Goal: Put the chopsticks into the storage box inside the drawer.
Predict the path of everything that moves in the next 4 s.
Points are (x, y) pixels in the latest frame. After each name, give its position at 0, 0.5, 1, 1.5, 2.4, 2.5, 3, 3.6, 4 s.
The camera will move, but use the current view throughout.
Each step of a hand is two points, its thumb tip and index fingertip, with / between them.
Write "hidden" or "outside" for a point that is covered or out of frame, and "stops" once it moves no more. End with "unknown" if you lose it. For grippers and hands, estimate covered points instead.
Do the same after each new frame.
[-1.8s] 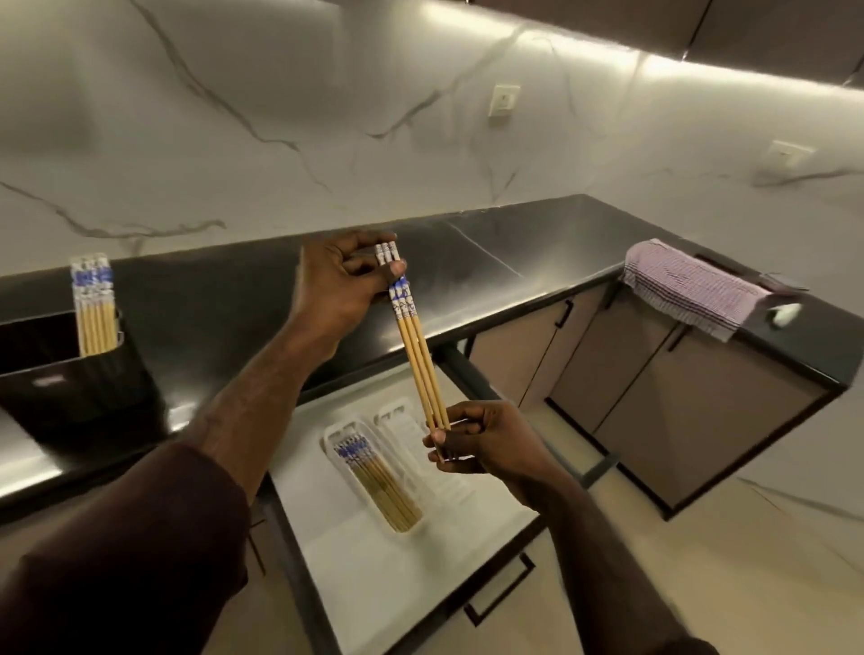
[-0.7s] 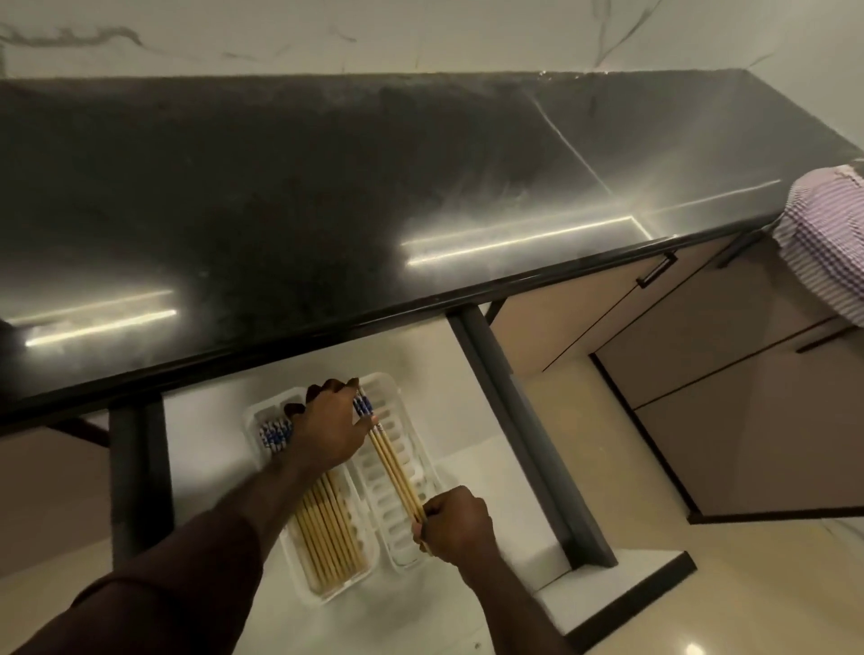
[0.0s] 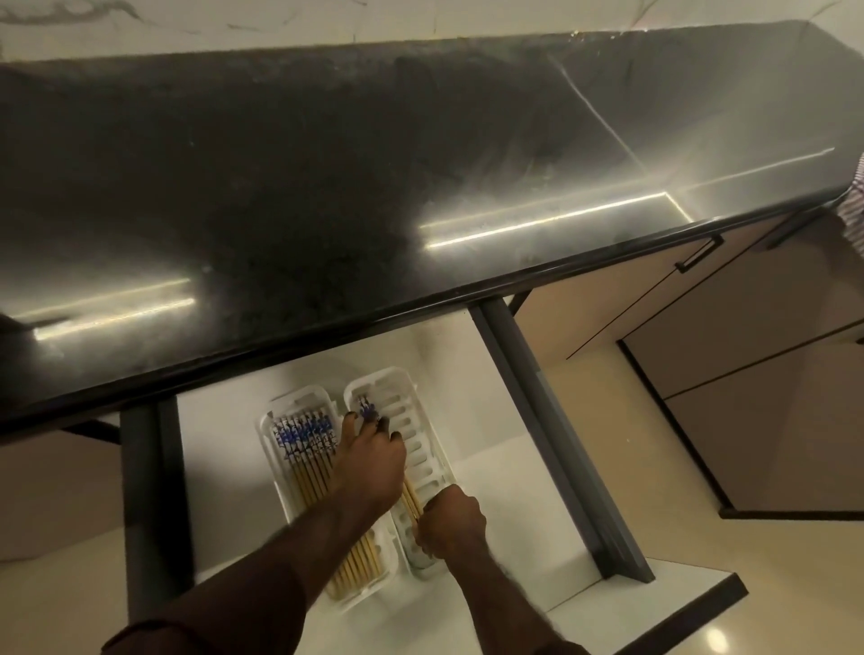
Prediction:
bunch of wooden chopsticks with blue-white tops: (398, 473) (397, 483) (392, 487) stops
left hand: (400, 459)/(396, 444) (398, 463)/(388, 455) (393, 457)/(390, 462) (419, 460)/(424, 421) unknown
right hand: (423, 526)/(435, 511) (418, 514)/(426, 507) (417, 511)/(416, 501) (461, 485)/(440, 460) unknown

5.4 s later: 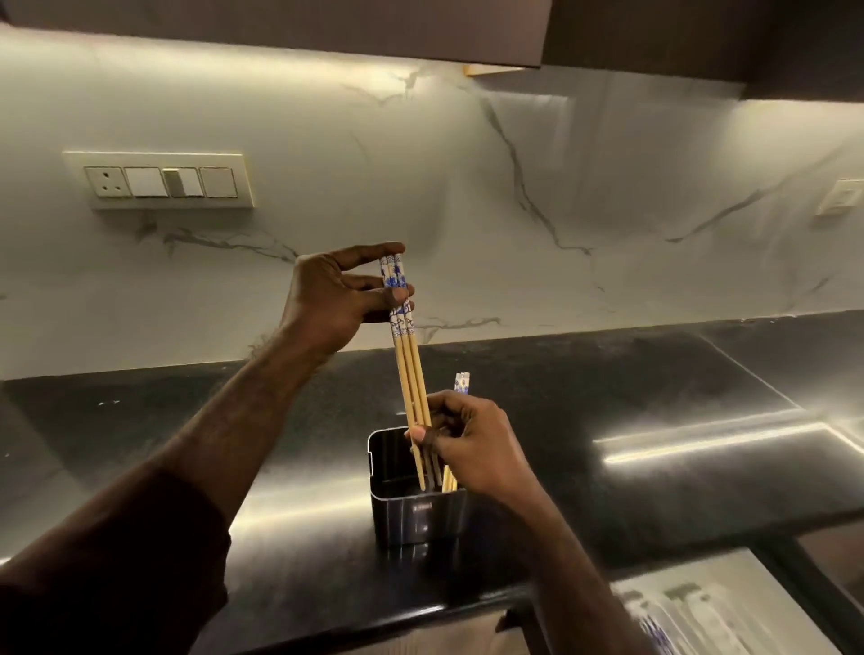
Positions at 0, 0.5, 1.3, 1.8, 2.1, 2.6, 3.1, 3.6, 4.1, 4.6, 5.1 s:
bunch of wooden chopsticks with blue-white tops: (409, 371) (546, 515) outside outside outside outside outside outside outside outside outside
left hand: (406, 302)/(403, 248) (557, 430)/(549, 350) outside outside/(862, 560) (797, 601)/(776, 569) (770, 650)/(728, 608) outside outside/(729, 652) outside/(733, 629) outside outside/(801, 637)
right hand: (415, 429)/(411, 406) (562, 636)/(544, 615) outside outside outside outside outside outside outside outside outside

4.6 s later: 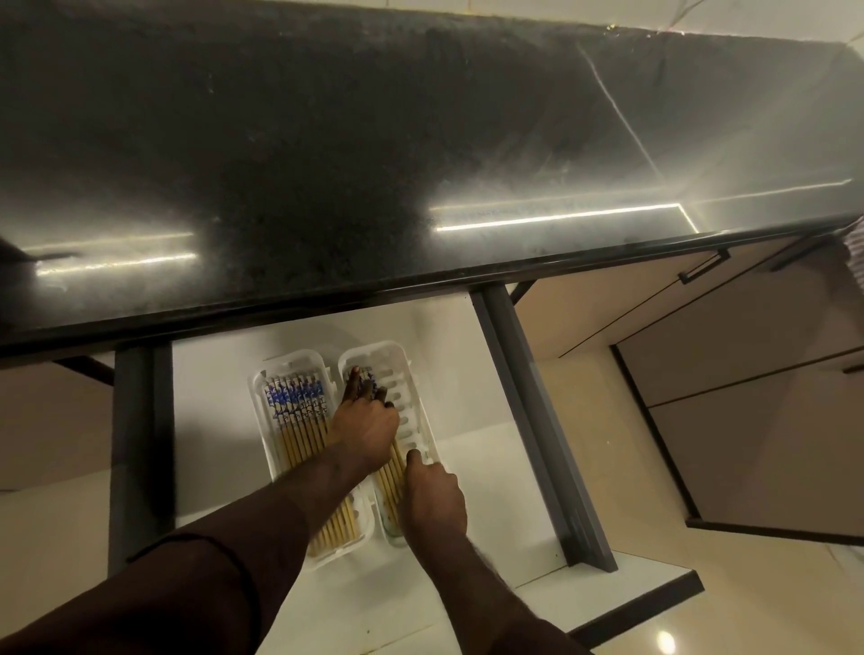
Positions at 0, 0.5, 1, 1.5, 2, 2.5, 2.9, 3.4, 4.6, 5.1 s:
left hand: (386, 432)/(386, 406) (413, 425)/(420, 387) (321, 449)/(318, 364) unknown
right hand: (387, 483)/(407, 454) (425, 456)/(437, 427) (354, 511)/(353, 436) unknown

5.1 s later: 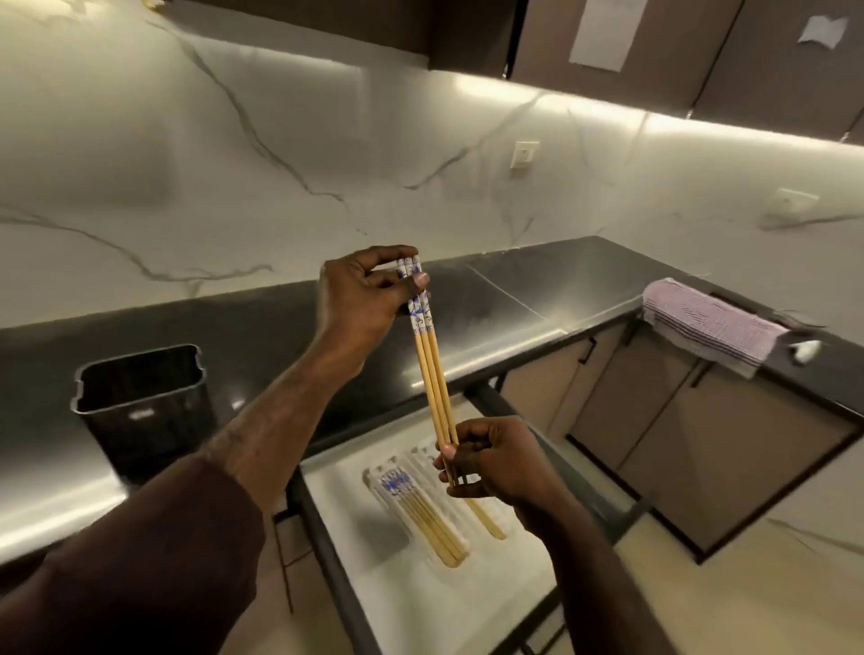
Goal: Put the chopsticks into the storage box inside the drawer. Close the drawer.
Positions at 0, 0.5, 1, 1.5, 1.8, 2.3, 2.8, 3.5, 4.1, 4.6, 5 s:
bunch of wooden chopsticks with blue-white tops: (431, 367) (521, 413) (489, 463) (482, 485) (477, 491) (472, 495) (475, 495) (482, 488) stops
left hand: (424, 282)/(414, 253) (513, 356)/(499, 330) (475, 425)/(455, 403) (475, 470)/(458, 454) (471, 476)/(464, 473) (470, 483)/(463, 473) (480, 489)/(460, 468) (485, 478)/(469, 451) (499, 508)/(470, 472) (542, 561)/(496, 540) (550, 622)/(500, 583)
right hand: (445, 451)/(439, 448) (544, 467)/(541, 469) (517, 492)/(512, 497) (502, 506)/(508, 507) (493, 501)/(498, 499) (484, 504)/(489, 498) (484, 511)/(489, 497) (502, 494)/(501, 483) (531, 490)/(526, 481) (562, 525)/(551, 502) (581, 577)/(587, 576)

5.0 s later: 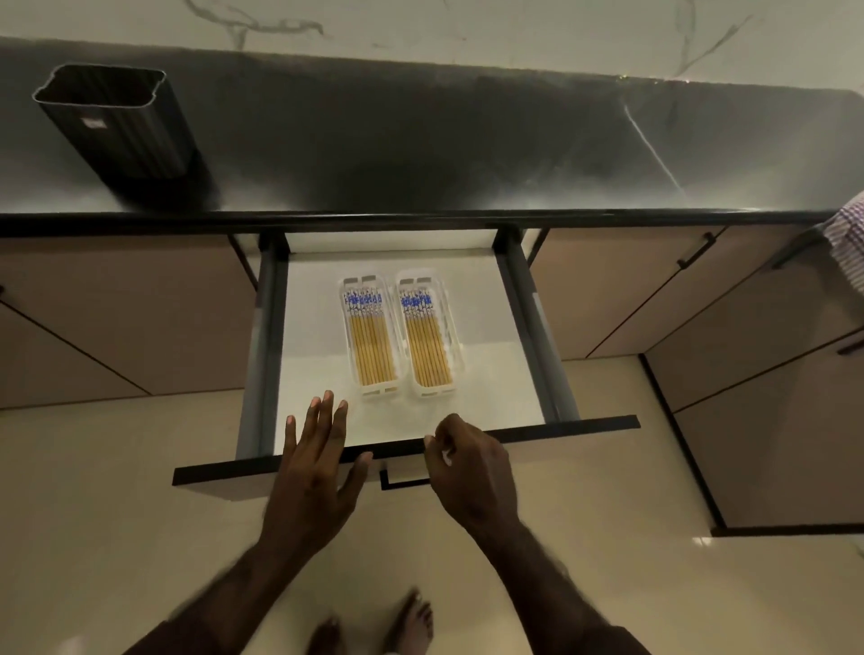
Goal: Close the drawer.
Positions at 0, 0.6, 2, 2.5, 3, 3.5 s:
kitchen drawer with black handle: (402, 351) (405, 353) (397, 298) (396, 279) stops
left hand: (368, 455)/(342, 401) (342, 534)/(328, 472) (342, 369)/(331, 322) (343, 304)/(328, 256) (336, 253)/(312, 210) (340, 248)/(314, 205)
right hand: (426, 438)/(436, 441) (416, 504)/(415, 476) (408, 377)/(405, 370) (402, 315)/(400, 311) (399, 291)/(398, 277) (399, 282)/(396, 266)

